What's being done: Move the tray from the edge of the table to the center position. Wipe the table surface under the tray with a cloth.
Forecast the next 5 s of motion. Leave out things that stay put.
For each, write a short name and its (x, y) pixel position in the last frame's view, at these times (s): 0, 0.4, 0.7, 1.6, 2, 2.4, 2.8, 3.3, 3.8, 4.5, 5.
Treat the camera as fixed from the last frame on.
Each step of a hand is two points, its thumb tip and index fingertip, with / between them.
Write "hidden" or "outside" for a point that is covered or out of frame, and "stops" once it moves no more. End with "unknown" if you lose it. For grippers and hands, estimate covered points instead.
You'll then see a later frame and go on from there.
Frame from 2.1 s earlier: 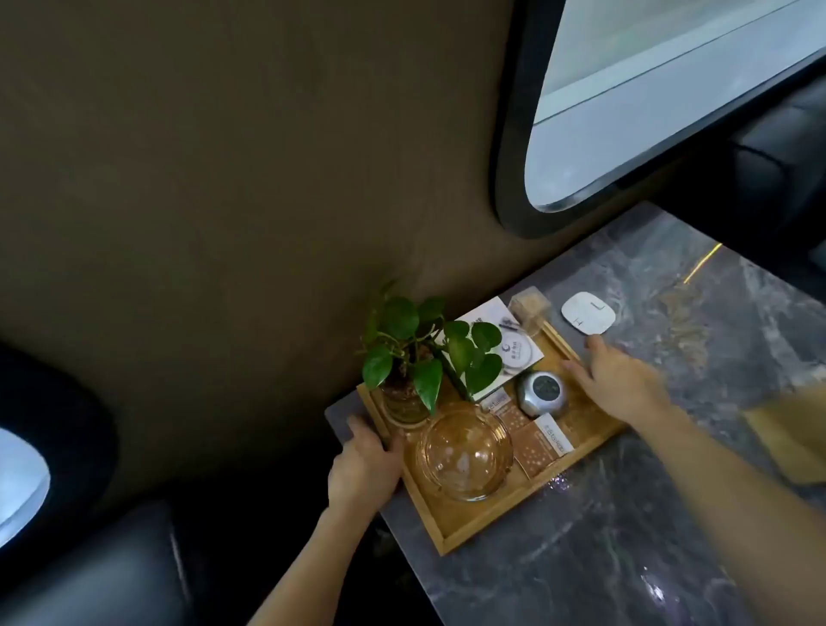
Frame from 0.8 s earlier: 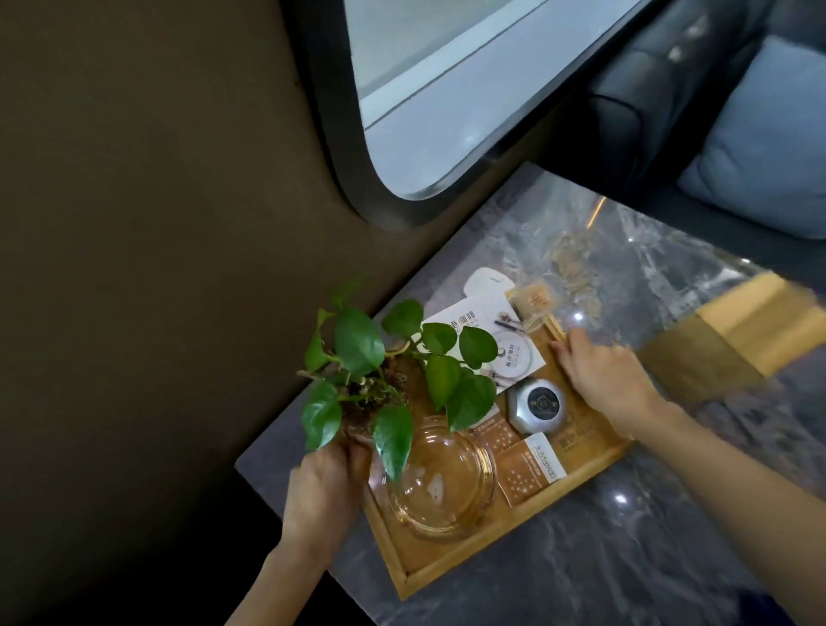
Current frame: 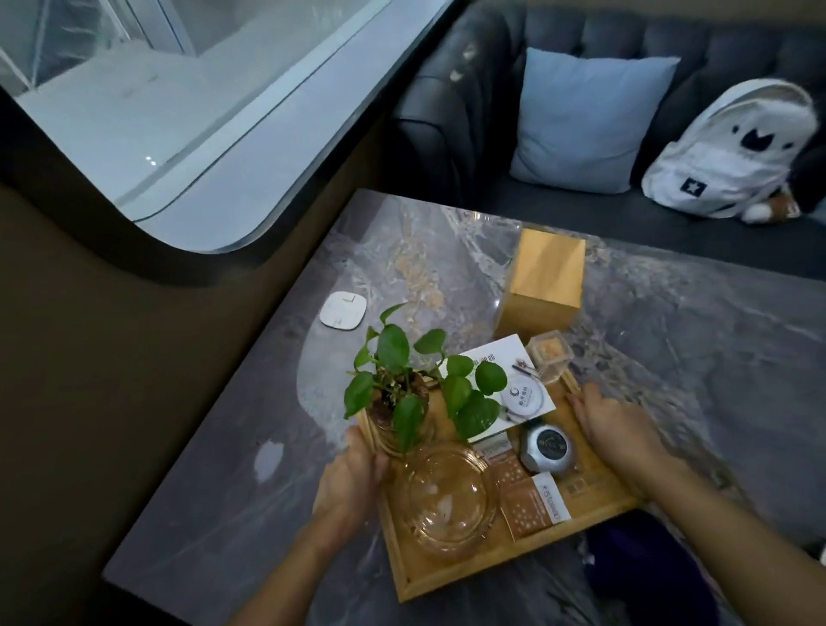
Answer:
wooden tray with plant and small items: (493, 465) (479, 443) (478, 440) (477, 447) (478, 450) (479, 447) stops
purple cloth: (648, 568) (648, 568) (648, 568) (648, 568) (674, 607) (584, 569) (376, 519) (293, 402) (291, 388) (264, 443) (240, 527)
left hand: (382, 447)/(363, 439) (375, 426)/(363, 422) (377, 422)/(367, 419) (382, 486)/(375, 486) (375, 492)/(371, 492) (371, 514)/(367, 510) (300, 539)/(296, 527) (209, 529)/(211, 517) (177, 517)/(139, 502) (161, 528)/(160, 489) (166, 531)/(163, 489)
right hand: (568, 393)/(584, 400) (560, 383)/(573, 392) (560, 383)/(575, 391) (591, 531)/(612, 493) (604, 564)/(610, 552) (519, 525)/(528, 515) (314, 489)/(335, 481) (239, 380)/(267, 360) (281, 399)/(278, 355) (252, 432)/(251, 423) (207, 583)/(209, 543)

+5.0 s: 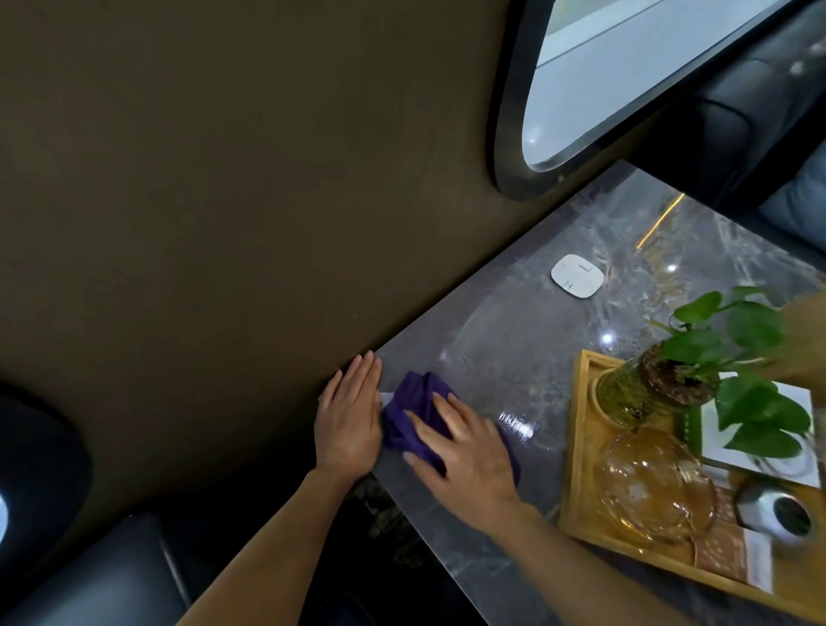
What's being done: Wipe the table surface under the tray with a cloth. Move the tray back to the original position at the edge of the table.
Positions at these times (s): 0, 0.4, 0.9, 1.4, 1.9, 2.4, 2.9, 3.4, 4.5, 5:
purple cloth: (441, 423) (422, 483) (493, 392) (521, 335) (443, 447) (374, 600) (480, 584) outside outside outside
left hand: (378, 391)/(375, 355) (379, 385)/(375, 352) (378, 388)/(376, 357) (373, 384)/(373, 351) (374, 386)/(373, 354) (377, 385)/(373, 352) (440, 412)/(415, 374) (563, 443)/(543, 422) (599, 427)/(569, 418) (583, 417)/(567, 418)
right hand: (408, 454)/(409, 421) (397, 525)/(381, 482) (488, 389)/(470, 349) (481, 325)/(509, 285) (417, 480)/(414, 420) (365, 618)/(328, 580) (481, 585)/(460, 505) outside/(709, 603) outside outside

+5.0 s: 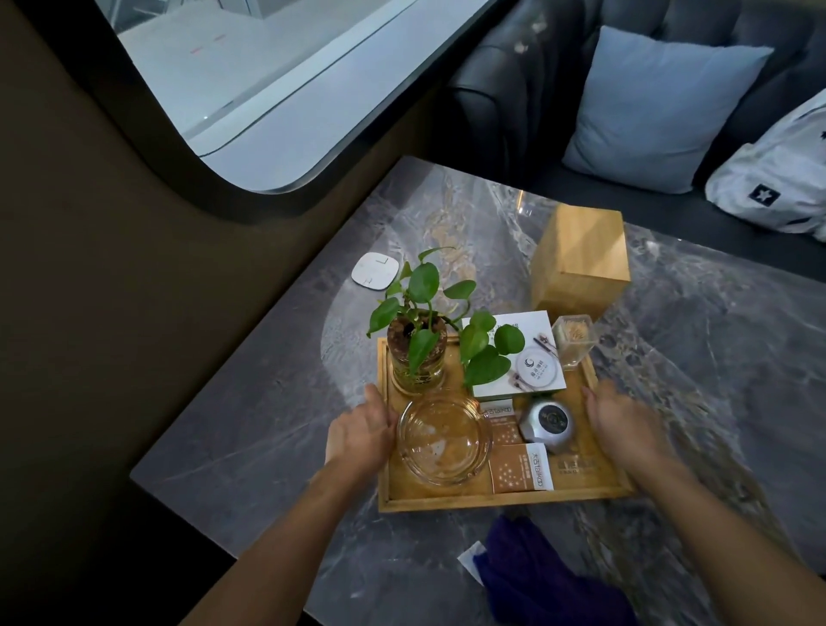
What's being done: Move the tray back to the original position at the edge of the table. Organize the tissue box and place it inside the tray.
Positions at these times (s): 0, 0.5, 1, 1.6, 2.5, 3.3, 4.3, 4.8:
wooden tray with plant and small items: (496, 418) (418, 430) (322, 444) (316, 443) (304, 438) (265, 422) (265, 390) (265, 390)
left hand: (386, 399)/(376, 405) (309, 443)/(293, 439) (231, 524)/(217, 540) (248, 529)/(205, 513) (325, 553)/(208, 536) (274, 532)/(168, 509) (485, 288)/(459, 270) (583, 256)/(568, 248)
right hand: (587, 384)/(599, 396) (498, 359)/(515, 360) (361, 335)/(382, 335) (354, 348)/(366, 339) (409, 405)/(377, 333) (378, 389)/(352, 327) (551, 270)/(560, 225) (590, 265)/(636, 253)

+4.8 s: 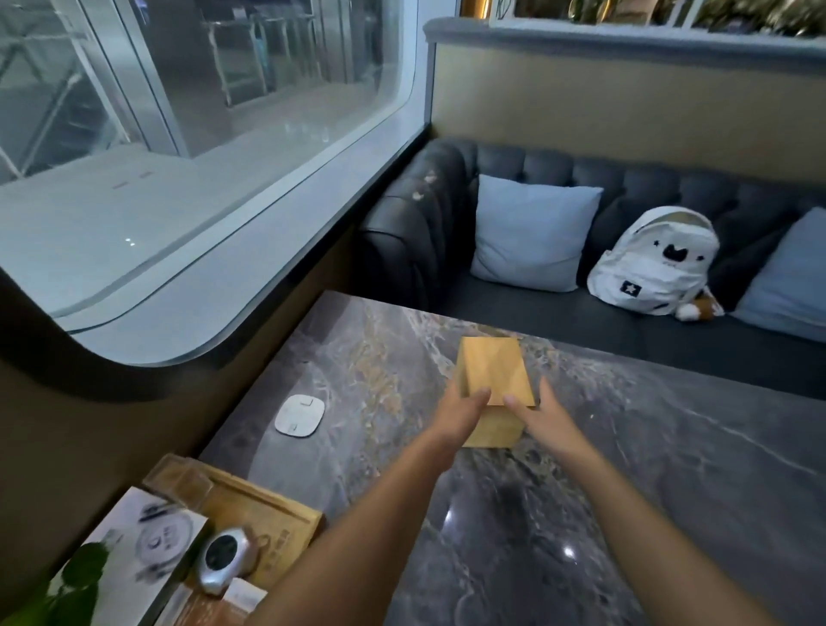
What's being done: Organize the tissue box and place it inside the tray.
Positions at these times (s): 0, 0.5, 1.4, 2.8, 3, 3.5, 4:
wooden tissue box: (493, 390) (466, 387) (429, 411) (313, 440) (315, 441) (300, 435) (261, 422)
left hand: (490, 389)/(478, 378) (451, 367)/(457, 381) (403, 404)/(423, 420) (256, 393)/(259, 415) (265, 410)/(254, 411) (318, 455)/(280, 432) (269, 434)/(232, 404)
right hand: (499, 394)/(537, 373) (458, 398)/(491, 369) (412, 469)/(405, 419) (307, 452)/(308, 449) (337, 434)/(342, 429) (332, 412)/(344, 393) (287, 400)/(305, 382)

